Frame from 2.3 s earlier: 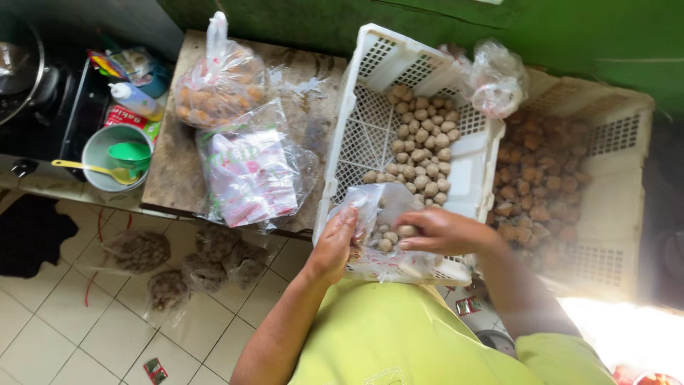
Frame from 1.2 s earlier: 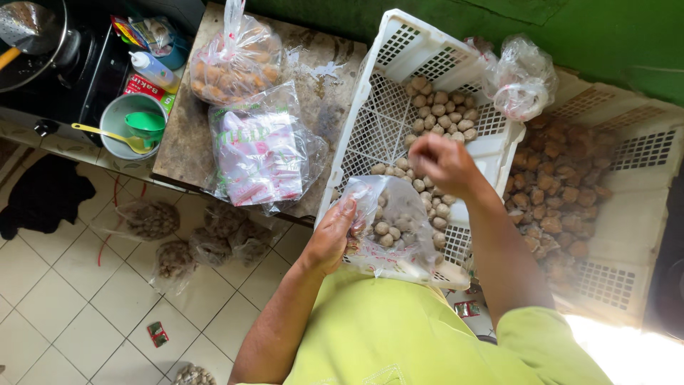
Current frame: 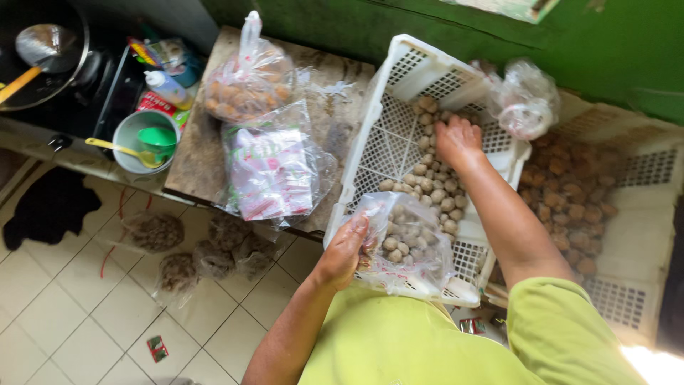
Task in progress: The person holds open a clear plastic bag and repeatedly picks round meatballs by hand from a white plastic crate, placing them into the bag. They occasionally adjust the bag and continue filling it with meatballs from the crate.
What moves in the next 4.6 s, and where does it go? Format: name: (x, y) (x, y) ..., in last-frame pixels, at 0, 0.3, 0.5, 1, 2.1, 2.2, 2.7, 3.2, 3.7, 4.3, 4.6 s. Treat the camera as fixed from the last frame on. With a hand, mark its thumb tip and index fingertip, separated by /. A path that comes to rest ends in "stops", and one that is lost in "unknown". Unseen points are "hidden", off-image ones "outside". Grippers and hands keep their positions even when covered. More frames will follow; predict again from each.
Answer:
clear plastic bag of meatballs: (402, 242) (401, 238) (397, 242) (400, 242) (400, 238) (402, 237) (400, 239) (399, 235) (400, 235) (392, 234) (380, 234)
left hand: (363, 221)/(382, 216) (367, 213)/(386, 211) (363, 221)/(381, 211) (363, 223)/(382, 213) (363, 219)/(381, 211) (364, 216)/(383, 209) (364, 217)/(381, 207) (362, 214)/(381, 203) (372, 234)/(374, 204) (381, 209)/(382, 222) (361, 215)/(374, 213)
right hand: (441, 134)/(438, 126) (448, 138)/(448, 129) (431, 246)/(417, 234) (419, 121)/(419, 101) (418, 164)/(417, 155) (415, 162)/(417, 147) (419, 164)/(418, 156) (420, 155)/(425, 143) (416, 147)/(418, 140) (422, 168)/(421, 160) (385, 254)/(378, 237)

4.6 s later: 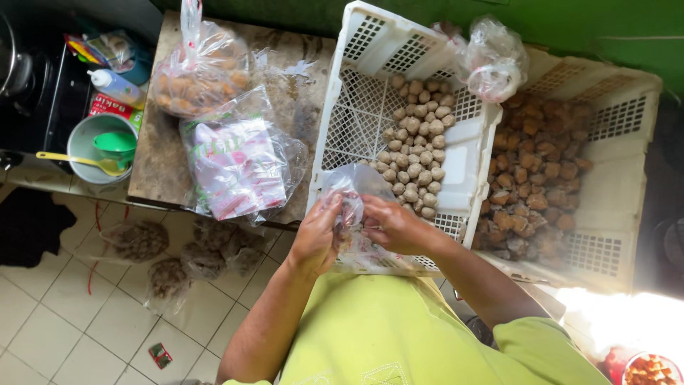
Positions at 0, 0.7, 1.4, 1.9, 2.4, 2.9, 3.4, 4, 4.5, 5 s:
clear plastic bag of meatballs: (358, 217) (374, 212) (376, 209) (357, 215) (369, 208) (366, 211) (371, 209) (371, 214) (363, 214) (363, 210)
left hand: (336, 201)/(350, 196) (340, 210)/(344, 186) (329, 199)/(341, 180) (327, 201)/(339, 184) (325, 200)/(339, 183) (327, 198)/(340, 183) (325, 199)/(339, 183) (324, 201)/(337, 185) stops
right hand: (365, 237)/(356, 221) (406, 142)/(407, 129) (428, 127)/(429, 122) (363, 227)/(364, 215) (414, 110)/(414, 105) (370, 167)/(364, 162) (392, 118)/(391, 109) (408, 95)/(410, 74) (394, 213)/(383, 204) (397, 90)/(395, 79)

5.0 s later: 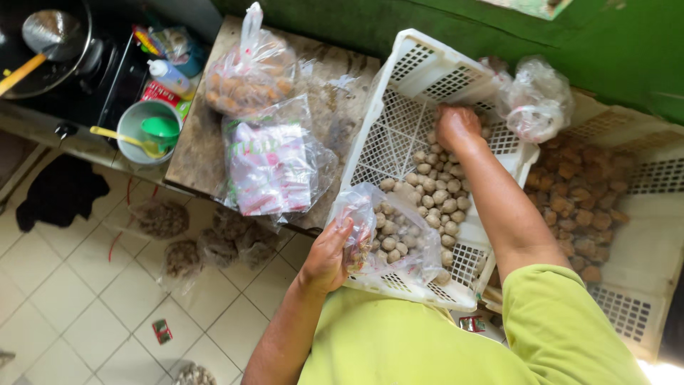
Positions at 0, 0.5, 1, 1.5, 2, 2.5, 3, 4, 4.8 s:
clear plastic bag of meatballs: (386, 232) (379, 238) (400, 232) (390, 231) (385, 232) (402, 234) stops
left hand: (348, 220)/(361, 206) (346, 221)/(358, 205) (361, 211)/(373, 195) (363, 213)/(373, 197) (352, 216)/(368, 202) (358, 218)/(370, 202) (352, 220)/(361, 204) stops
right hand: (436, 118)/(435, 107) (405, 238)/(394, 227) (440, 135)/(441, 118) (444, 148)/(440, 148) (432, 231)/(409, 220) (461, 172)/(457, 160) (460, 176)/(461, 165) (465, 152)/(474, 140) (443, 173)/(449, 163)

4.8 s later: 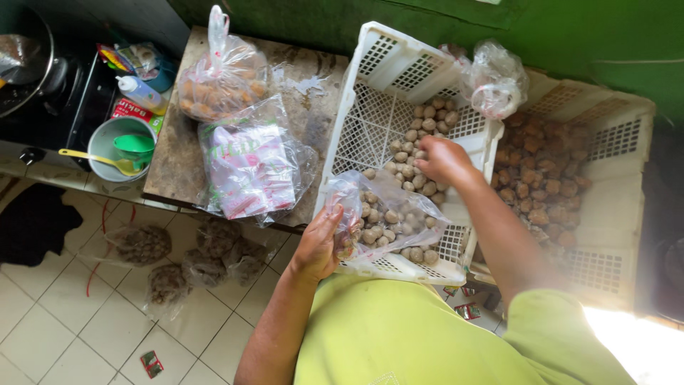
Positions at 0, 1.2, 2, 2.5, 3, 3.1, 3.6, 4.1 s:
clear plastic bag of meatballs: (383, 218) (374, 226) (373, 221) (377, 217) (369, 226) (366, 225) (381, 219) (377, 221)
right hand: (417, 162)/(422, 152) (381, 214)/(370, 205) (404, 222)/(388, 206) (443, 127)/(442, 122) (386, 222)/(369, 208) (380, 212)/(365, 200) (427, 153)/(424, 145) (397, 167)/(393, 166)

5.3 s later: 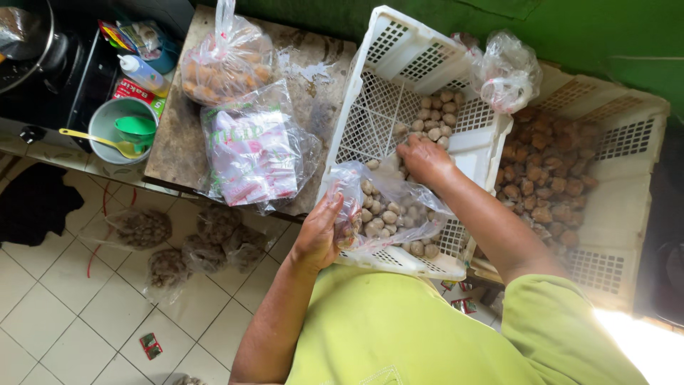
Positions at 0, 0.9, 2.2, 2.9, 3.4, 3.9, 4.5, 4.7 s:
clear plastic bag of meatballs: (385, 211) (383, 210) (389, 208) (400, 218) (396, 228) (390, 221) stops
left hand: (338, 197)/(345, 178) (337, 194)/(348, 179) (349, 198)/(358, 179) (380, 207)/(388, 181) (354, 213)/(364, 217) (352, 220)/(349, 210) (369, 230)/(373, 223) (390, 257)/(397, 246)
right hand: (412, 161)/(404, 155) (410, 146)/(403, 139) (435, 147)/(434, 136) (443, 193)/(436, 189) (453, 223)/(461, 199) (416, 242)/(407, 214) (418, 240)/(410, 214) (422, 158)/(424, 152)

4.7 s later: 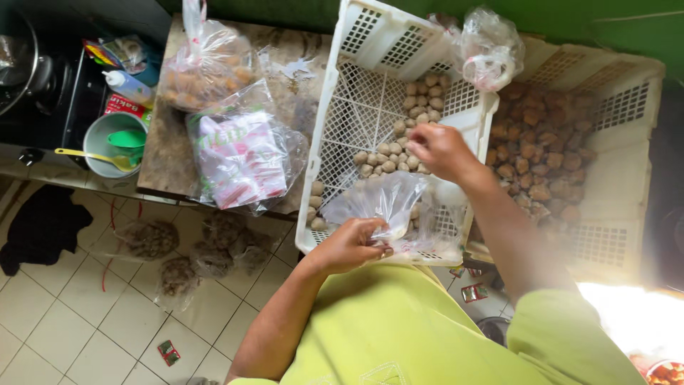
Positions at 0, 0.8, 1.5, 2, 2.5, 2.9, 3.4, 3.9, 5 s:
clear plastic bag of meatballs: (387, 214) (387, 211) (385, 214) (387, 218) (388, 218) (389, 215) (385, 220) (391, 210) (384, 200)
left hand: (386, 250)/(392, 238) (365, 206)/(375, 196) (378, 215)/(387, 213) (372, 223)/(386, 221) (373, 245)/(383, 250) (366, 212)/(380, 204) (373, 220)/(379, 229) (369, 199)/(378, 205) (343, 180)/(359, 177)
right hand: (411, 147)/(412, 141) (405, 223)/(391, 215) (371, 143)/(362, 133) (403, 185)/(396, 182) (392, 145)/(386, 137) (419, 162)/(414, 158) (405, 172)/(401, 171) (396, 159)/(390, 146) (398, 139)/(389, 129)

